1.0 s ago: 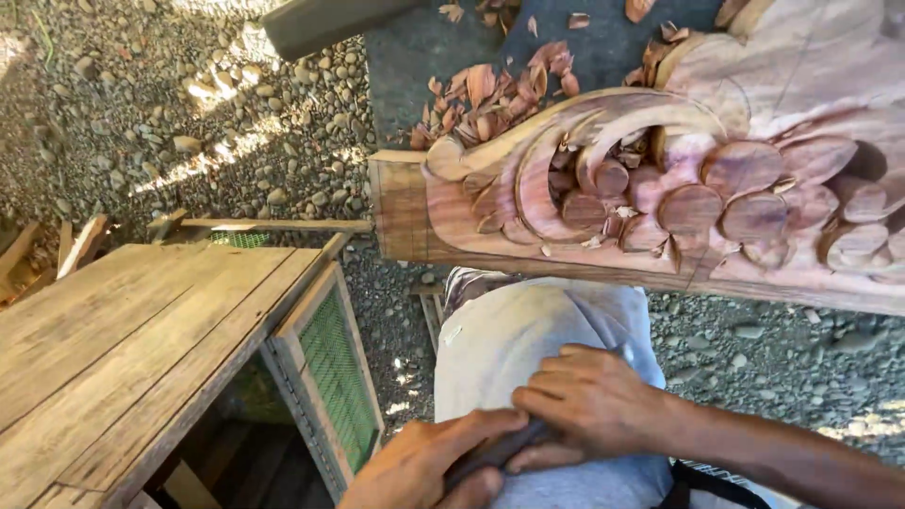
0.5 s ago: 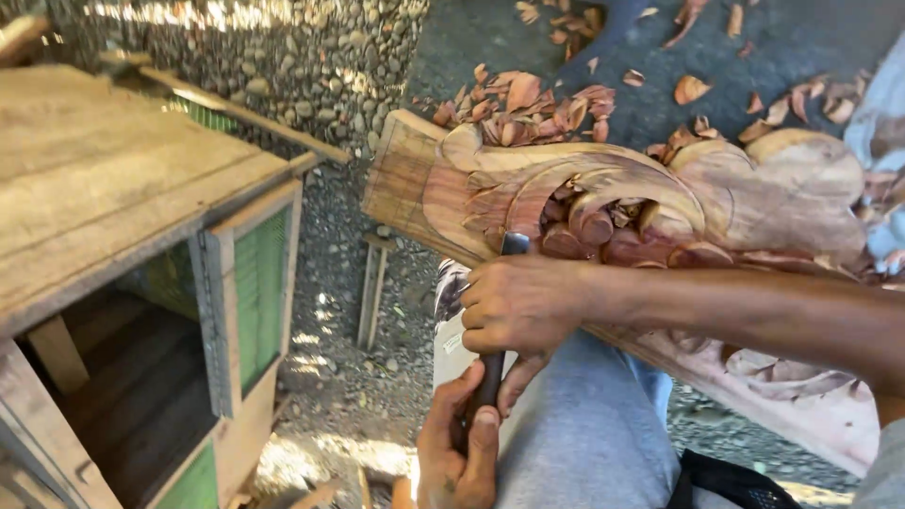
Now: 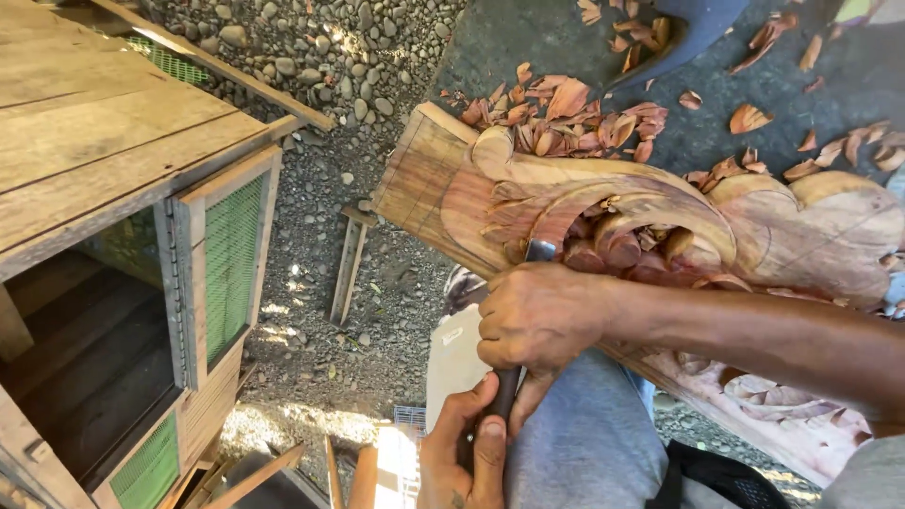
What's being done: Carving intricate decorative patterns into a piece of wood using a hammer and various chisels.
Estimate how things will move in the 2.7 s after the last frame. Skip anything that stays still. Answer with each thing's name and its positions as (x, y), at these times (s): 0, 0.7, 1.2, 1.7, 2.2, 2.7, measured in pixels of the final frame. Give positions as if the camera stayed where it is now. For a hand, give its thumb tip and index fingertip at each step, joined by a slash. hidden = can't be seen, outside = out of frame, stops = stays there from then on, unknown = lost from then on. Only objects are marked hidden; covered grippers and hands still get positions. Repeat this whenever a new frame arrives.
dark-handled chisel: (512, 361) (495, 334) (500, 355) (487, 339) (484, 331) (494, 338)
left hand: (493, 417)/(492, 383) (453, 384)/(463, 354) (472, 404)/(476, 373) (446, 400)/(455, 365) (445, 383)/(447, 357) (459, 394)/(461, 362)
right hand: (526, 425)/(521, 348) (476, 393)/(497, 326) (507, 421)/(508, 338) (473, 394)/(495, 322) (473, 388)/(500, 318) (487, 405)/(502, 322)

